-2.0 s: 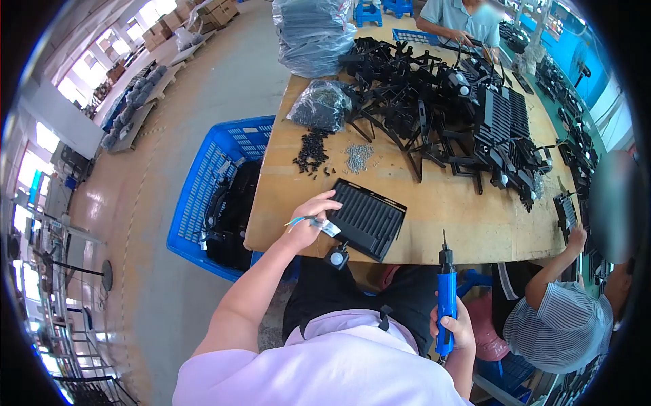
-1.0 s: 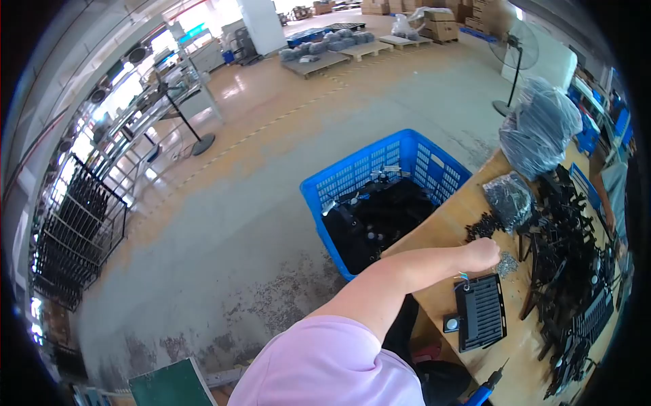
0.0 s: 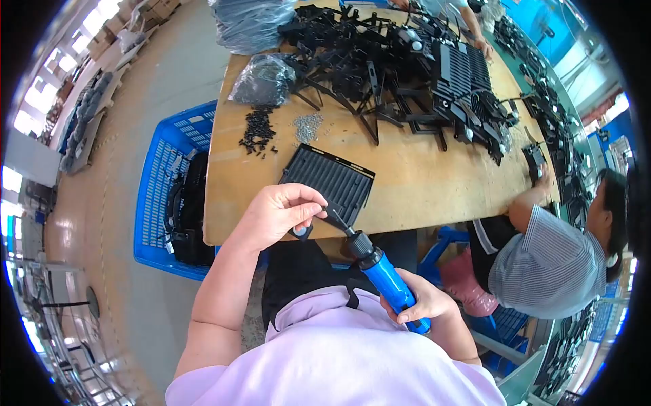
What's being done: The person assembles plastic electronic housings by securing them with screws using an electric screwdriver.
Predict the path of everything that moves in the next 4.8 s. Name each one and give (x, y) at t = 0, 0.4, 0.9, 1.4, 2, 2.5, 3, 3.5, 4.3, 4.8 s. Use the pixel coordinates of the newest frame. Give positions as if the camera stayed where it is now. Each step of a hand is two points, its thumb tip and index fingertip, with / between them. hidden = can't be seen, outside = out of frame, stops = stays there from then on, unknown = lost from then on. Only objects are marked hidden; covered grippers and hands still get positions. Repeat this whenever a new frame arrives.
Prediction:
blue electric screwdriver: (388, 281) (391, 287) (394, 289) (400, 293) (417, 279) (423, 278) (418, 281) (426, 280) (394, 291) (392, 288)
small black screw: (324, 208) (338, 216) (343, 222) (351, 226) (383, 199) (393, 200) (388, 208) (403, 205) (348, 231) (349, 230)
left hand: (317, 208)/(323, 205) (331, 213)/(337, 211) (334, 219)/(341, 218) (344, 223)/(351, 220) (330, 124)/(328, 118) (332, 125)/(329, 125) (340, 128)/(341, 126) (369, 191)/(371, 186) (337, 227)/(338, 225) (339, 227)/(340, 225)
right hand: (397, 324)/(379, 281) (400, 330)/(383, 287) (404, 330)/(385, 289) (413, 328)/(388, 293) (430, 312)/(403, 278) (434, 308)/(409, 277) (427, 308)/(405, 278) (431, 305)/(416, 280) (396, 317)/(385, 292) (393, 313)/(382, 289)

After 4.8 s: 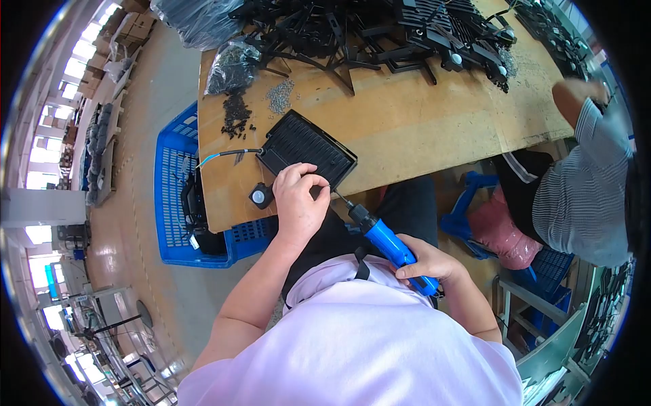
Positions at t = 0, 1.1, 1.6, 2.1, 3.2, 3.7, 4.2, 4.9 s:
left hand: (323, 189)/(322, 187) (324, 188)/(326, 185) (326, 187)/(328, 181) (323, 149)/(333, 132) (326, 149)/(335, 140) (322, 151)/(335, 140) (327, 148)/(335, 140) (324, 151)/(336, 127)
right hand: (394, 278)/(385, 250) (397, 278)/(386, 251) (399, 274)/(385, 249) (401, 270)/(388, 246) (398, 270)/(383, 246) (394, 271)/(380, 249) (389, 269)/(373, 246) (399, 250)/(376, 246)

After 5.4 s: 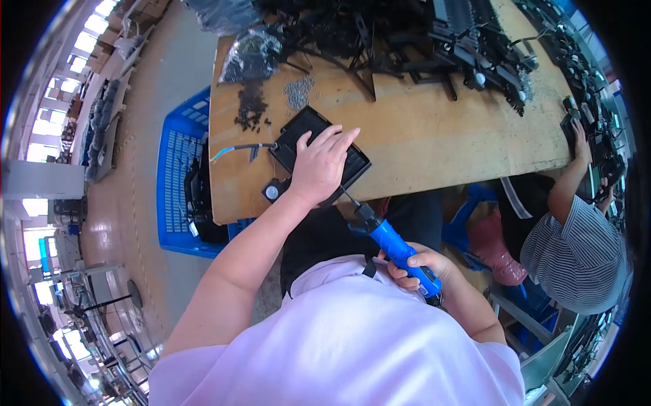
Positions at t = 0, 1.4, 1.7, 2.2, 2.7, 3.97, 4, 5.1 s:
blue electric screwdriver: (399, 251) (413, 241) (413, 233) (404, 235) (406, 229) (451, 253) (450, 253) (448, 243)
black finned housing with sensor and cable: (319, 155) (164, 153) (176, 159) hidden hidden hidden hidden hidden
black finned housing with sensor and cable: hidden hidden hidden hidden outside outside outside (352, 156)
left hand: (341, 157)/(355, 133) (138, 158)/(143, 155) (161, 175)/(162, 172) (215, 148)/(218, 146) (208, 174)/(196, 176) outside outside (358, 81)/(358, 77)
right hand: (415, 262)/(383, 259) (407, 262)/(413, 229) (407, 260)/(412, 230) (389, 255)/(403, 231) (390, 246)/(402, 229) (441, 273)/(437, 256) (441, 274)/(438, 256) (441, 262)/(441, 235)

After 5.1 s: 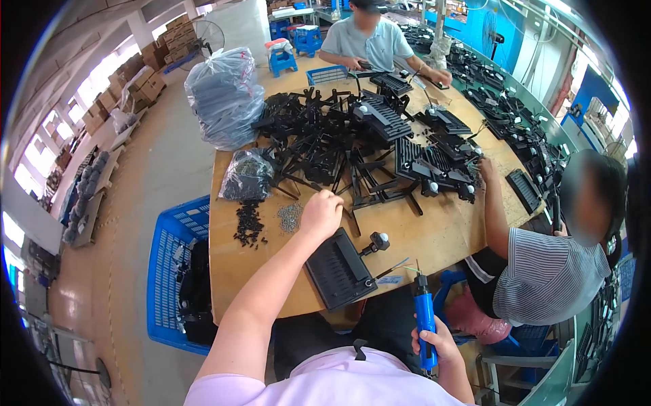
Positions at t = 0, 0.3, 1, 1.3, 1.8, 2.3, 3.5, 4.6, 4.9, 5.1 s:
blue electric screwdriver: (425, 321) (427, 316) (432, 322) (428, 321) (420, 320) (423, 319) (423, 321) (431, 323) (421, 334) (395, 336)
black U-shaped bracket: hidden hidden (339, 210) (294, 242) (299, 279) (299, 276) (312, 262) (315, 257) stops
small black screw: hidden hidden hidden hidden hidden hidden hidden hidden (326, 266) (346, 281)
left hand: (340, 207)/(340, 204) (343, 194)/(342, 194) (328, 198)/(331, 192) (302, 266)/(304, 251) (313, 303)/(306, 279) (311, 300)/(307, 276) (350, 299)/(346, 267) (271, 211)/(268, 209) (318, 264)/(323, 261) (337, 280)/(343, 277)
right hand: (422, 335)/(418, 317) (425, 329)/(421, 316) (428, 331)/(424, 314) (424, 331)/(420, 314) (417, 328)/(413, 312) (420, 327)/(417, 312) (420, 327)/(417, 312) (429, 337)/(425, 312) (421, 369)/(410, 329) (399, 374)/(390, 337)

